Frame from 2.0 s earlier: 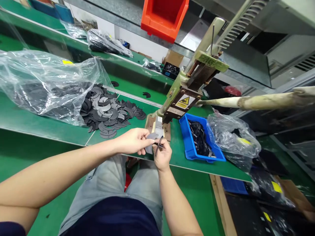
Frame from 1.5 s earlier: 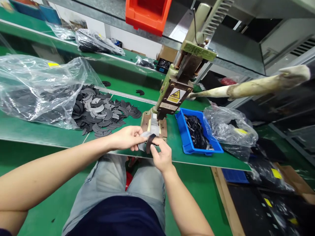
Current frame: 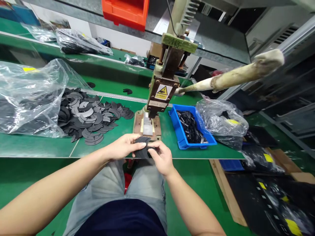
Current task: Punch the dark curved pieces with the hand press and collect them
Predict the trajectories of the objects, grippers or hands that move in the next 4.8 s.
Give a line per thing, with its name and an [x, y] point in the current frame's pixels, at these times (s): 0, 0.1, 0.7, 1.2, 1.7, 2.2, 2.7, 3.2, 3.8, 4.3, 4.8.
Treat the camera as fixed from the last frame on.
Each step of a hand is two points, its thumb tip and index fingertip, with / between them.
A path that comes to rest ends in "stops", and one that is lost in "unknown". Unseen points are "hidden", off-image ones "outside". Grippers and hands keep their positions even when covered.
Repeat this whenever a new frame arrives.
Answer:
hand press lever: [229, 79] [229, 79] [229, 79] [229, 79] [229, 79] [229, 79] [229, 79] [229, 79] [229, 79] [221, 89] [184, 119]
joined pair of dark curved pieces: [143, 147] [145, 147] hidden hidden [142, 92] stops
thin black clip: hidden hidden hidden hidden hidden [188, 129] [186, 131] [147, 148] [143, 125] [148, 121] hidden
left hand: [147, 145]/[145, 147] [147, 143]/[143, 148] [140, 147]/[134, 152] [140, 147]/[133, 152] [140, 149]/[134, 153] [140, 149]/[134, 153] [138, 143]/[137, 145] [145, 154]/[147, 147] [140, 127]/[141, 126] [142, 123]/[147, 123] [142, 125]/[146, 124]
right hand: [149, 149]/[148, 147] [153, 147]/[152, 145] [185, 98]/[185, 97] [187, 118]/[189, 117] [184, 134]/[186, 131] [185, 129]/[187, 127] [190, 129]/[188, 126] [153, 146]/[152, 144] [189, 123]/[192, 116] [221, 77]/[216, 91] [182, 136]/[181, 142]

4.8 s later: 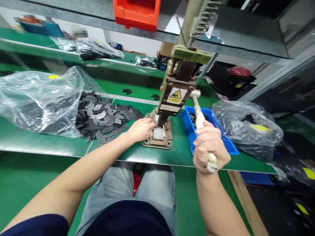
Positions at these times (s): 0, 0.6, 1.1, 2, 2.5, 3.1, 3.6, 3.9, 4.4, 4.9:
dark curved piece: hidden [113, 141] [127, 160] [157, 125] stops
dark curved piece: hidden hidden hidden hidden hidden hidden [130, 112] [144, 115] [149, 121] [153, 122]
left hand: [153, 129]/[158, 128] [114, 152]/[114, 142] [119, 163]/[126, 159] [159, 124]/[154, 124] [161, 126]/[159, 124] [125, 114]/[129, 110] [127, 115]/[129, 114] [147, 115]/[143, 119] [152, 117]/[147, 121] [156, 123]/[151, 124]

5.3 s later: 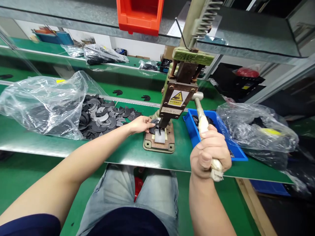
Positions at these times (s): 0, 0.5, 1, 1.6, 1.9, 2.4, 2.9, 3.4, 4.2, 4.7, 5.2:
hand press lever: [204, 128] [204, 127] [203, 126] [203, 125] [238, 113] [262, 86] stops
dark curved piece: [159, 130] [159, 130] [159, 130] [159, 130] [158, 128] [156, 128] [149, 146] [151, 151] [153, 160] [176, 146] [166, 124]
dark curved piece: [154, 125] [154, 125] [154, 126] [154, 127] [155, 128] [154, 128] [148, 142] [148, 146] [153, 154] [173, 143] [165, 124]
left hand: [158, 126]/[151, 126] [158, 126]/[149, 126] [158, 126]/[149, 126] [158, 128]/[152, 128] [158, 126]/[153, 127] [158, 124]/[152, 127] [152, 141]/[143, 143] [153, 145]/[145, 146] [156, 153]/[153, 153] [149, 149]/[143, 154] [150, 153]/[145, 157]
right hand: [205, 153]/[201, 156] [205, 152]/[202, 156] [207, 152]/[202, 155] [205, 150]/[202, 155] [249, 111]/[243, 111] [211, 125]/[219, 112] [152, 146]/[155, 143] [155, 151]/[155, 147] [160, 162]/[159, 158] [183, 142]/[181, 141] [194, 102]/[198, 99]

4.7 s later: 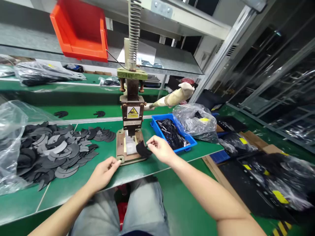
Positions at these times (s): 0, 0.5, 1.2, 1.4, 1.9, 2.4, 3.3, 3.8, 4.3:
hand press lever: [171, 100] [171, 100] [171, 100] [171, 100] [171, 100] [171, 100] [171, 100] [169, 107] [154, 129]
dark curved piece: [143, 149] [132, 134] [118, 114] stops
dark curved piece: [142, 148] [131, 134] [118, 114] stops
thin black clip: hidden hidden hidden hidden [175, 136] [163, 144] [124, 144] [127, 138] hidden
left hand: [121, 162]/[116, 169] [123, 165]/[119, 171] [124, 168]/[120, 173] [124, 169]/[120, 174] [121, 166]/[117, 170] [124, 166]/[122, 169] [120, 147]/[123, 145] [125, 141]/[129, 139] [123, 140]/[127, 139]
right hand: [149, 144]/[147, 144] [153, 109]/[155, 106] [166, 141]/[167, 138] [166, 139]/[168, 135] [173, 135]/[174, 134] [168, 146]/[166, 142] [160, 135]/[165, 116] [165, 104]/[168, 113] [155, 147]/[157, 152]

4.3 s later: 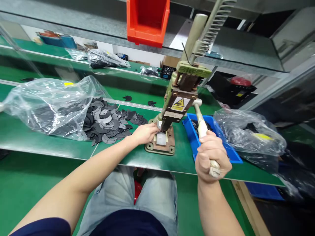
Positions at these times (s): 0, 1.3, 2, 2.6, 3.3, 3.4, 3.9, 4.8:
dark curved piece: hidden [145, 124] [158, 130] [159, 132] stops
dark curved piece: hidden hidden hidden hidden [141, 120] [142, 121] [146, 122] [153, 128]
left hand: [156, 131]/[159, 131] [146, 128]/[143, 128] [160, 130]/[154, 128] [164, 132]/[159, 129] [140, 124]/[140, 119] [142, 125]/[141, 120] [146, 126]/[144, 125] [157, 127]/[152, 128]

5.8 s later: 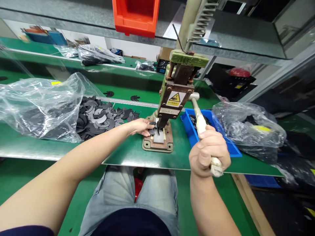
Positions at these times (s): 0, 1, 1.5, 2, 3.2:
hand press lever: [202, 126] [261, 83] stops
dark curved piece: [158, 129] [159, 147] [155, 146] [152, 149] [157, 96]
dark curved piece: [152, 128] [153, 145] [148, 145] [155, 143] [157, 96]
left hand: [158, 128]/[151, 127] [156, 145]/[145, 146] [152, 140]/[145, 139] [157, 145]/[147, 145] [145, 150]/[139, 156]
right hand: [205, 148]/[203, 153] [152, 148]/[154, 147] [156, 152]/[154, 149] [159, 155]/[156, 151] [201, 99]/[205, 95]

